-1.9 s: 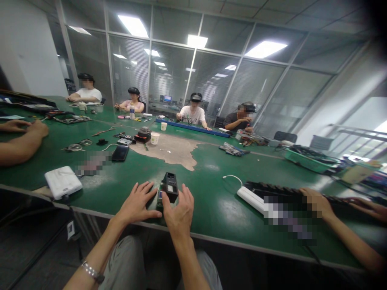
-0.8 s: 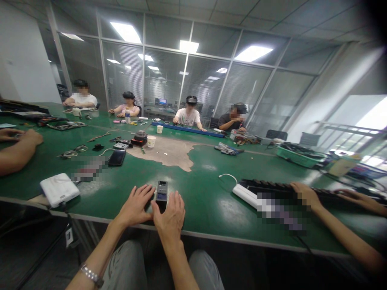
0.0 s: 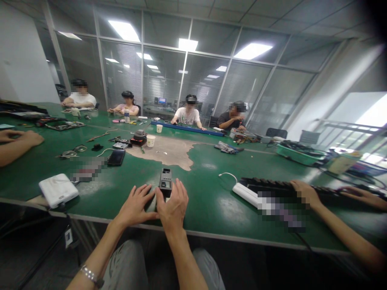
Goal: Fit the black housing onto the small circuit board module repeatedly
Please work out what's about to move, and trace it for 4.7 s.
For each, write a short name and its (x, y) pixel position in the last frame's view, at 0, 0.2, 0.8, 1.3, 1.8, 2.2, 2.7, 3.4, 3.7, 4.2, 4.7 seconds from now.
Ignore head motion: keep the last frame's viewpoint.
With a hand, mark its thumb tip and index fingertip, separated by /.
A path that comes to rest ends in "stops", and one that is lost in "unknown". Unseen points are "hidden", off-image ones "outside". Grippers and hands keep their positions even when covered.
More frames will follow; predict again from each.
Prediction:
black plastic housing: (166, 182) (173, 179) (177, 197) (178, 196) (166, 186) (162, 189) (161, 194) (161, 193) (162, 186) (177, 188) (176, 196)
left hand: (157, 216)/(157, 191) (157, 216)/(157, 190) (158, 216)/(157, 191) (158, 216)/(156, 191) (157, 216)/(157, 191) (155, 214)/(155, 188) (152, 212)/(155, 187) (153, 211)/(157, 192) (155, 212)/(156, 191) (157, 209)/(157, 189) (158, 208)/(158, 191)
right hand: (161, 189)/(172, 182) (166, 188)/(178, 181) (173, 203)/(183, 197) (174, 204)/(183, 198) (162, 193)/(171, 188) (158, 193)/(167, 190) (155, 200)/(170, 191) (157, 200)/(167, 193) (156, 195)/(167, 187) (172, 195)/(181, 187) (171, 202)/(183, 195)

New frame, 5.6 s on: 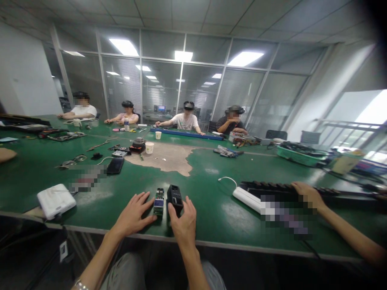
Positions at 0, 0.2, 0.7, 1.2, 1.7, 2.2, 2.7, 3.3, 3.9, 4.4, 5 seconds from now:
black plastic housing: (175, 199) (168, 193) (160, 196) (158, 199) (157, 200) (168, 182) (177, 202) (177, 203) (164, 191) (159, 194) (157, 199)
left hand: (155, 217)/(157, 198) (155, 217)/(157, 199) (152, 216)/(155, 201) (147, 216)/(152, 194) (148, 215)/(154, 197) (155, 221)/(156, 197) (155, 222)/(154, 197) (155, 222)/(154, 197) (155, 223)/(155, 197) (153, 223)/(154, 198) (150, 220)/(153, 198)
right hand: (172, 204)/(179, 200) (164, 199)/(172, 195) (155, 202)/(166, 196) (154, 206)/(164, 200) (152, 206)/(165, 198) (162, 189)/(174, 181) (173, 207)/(185, 200) (172, 210)/(186, 202) (160, 197)/(169, 192) (154, 198)/(163, 195) (152, 203)/(164, 198)

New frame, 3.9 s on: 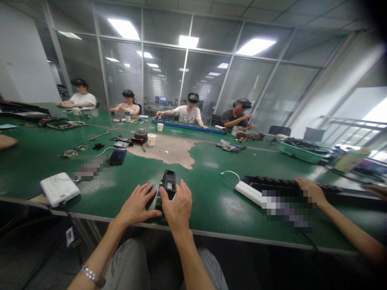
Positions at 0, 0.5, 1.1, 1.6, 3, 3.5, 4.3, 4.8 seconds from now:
black plastic housing: (169, 184) (163, 186) (161, 191) (162, 191) (178, 194) (179, 194) (165, 181) (162, 187)
right hand: (164, 189)/(174, 184) (158, 190)/(168, 187) (157, 195)/(168, 190) (157, 196)/(168, 190) (175, 198)/(184, 194) (173, 201)/(189, 194) (160, 186)/(170, 182) (157, 191)/(167, 188)

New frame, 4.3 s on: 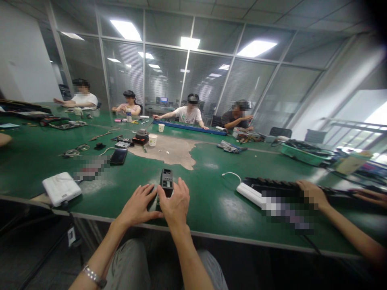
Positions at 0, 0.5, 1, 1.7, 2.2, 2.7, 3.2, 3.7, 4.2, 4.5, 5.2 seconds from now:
black plastic housing: (167, 182) (163, 188) (162, 192) (163, 187) (183, 182) (181, 196) (180, 196) (172, 185) (164, 185) (162, 188) (162, 192)
left hand: (161, 217)/(160, 189) (158, 214)/(159, 192) (154, 211)/(158, 189) (157, 213)/(160, 191) (161, 216)/(159, 188) (160, 216)/(159, 189) unknown
right hand: (162, 187)/(172, 183) (159, 191)/(168, 189) (156, 198)/(174, 189) (159, 192)/(168, 186) (177, 188)/(187, 182) (177, 202)/(186, 196) (176, 204)/(189, 197) (168, 191)/(177, 187) (159, 191)/(169, 187) (157, 193)/(168, 189) (157, 198)/(169, 191)

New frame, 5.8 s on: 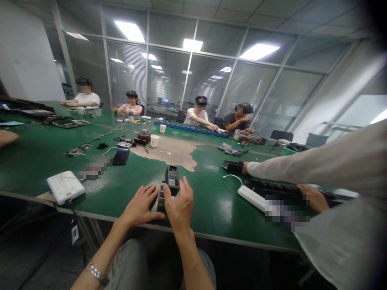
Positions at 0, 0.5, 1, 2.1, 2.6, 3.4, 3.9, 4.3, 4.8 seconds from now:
black plastic housing: (172, 179) (185, 198) (184, 198) (168, 186) (164, 193) (165, 187) (179, 183) (182, 193) (181, 195)
right hand: (167, 186)/(178, 180) (181, 202)/(191, 197) (178, 204)/(193, 196) (162, 190)/(171, 186) (158, 199)/(173, 191) (160, 193)/(171, 186) (173, 188)/(184, 182) (177, 198)/(187, 193) (175, 203)/(191, 195)

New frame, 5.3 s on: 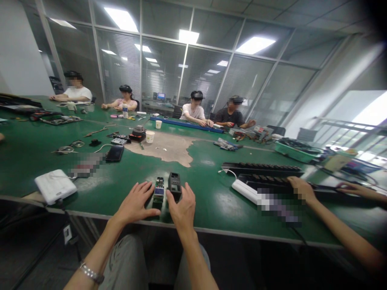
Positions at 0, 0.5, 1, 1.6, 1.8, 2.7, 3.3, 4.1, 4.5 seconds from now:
black plastic housing: (175, 186) (162, 183) (159, 189) (159, 189) (160, 185) (179, 192) (178, 193) (162, 182) (160, 187)
right hand: (170, 192)/(178, 187) (157, 187)/(166, 183) (153, 195)/(169, 186) (154, 195)/(165, 188) (154, 191)/(165, 183) (174, 198)/(184, 192) (172, 200)/(187, 192) (157, 187)/(166, 182) (155, 191)/(164, 187)

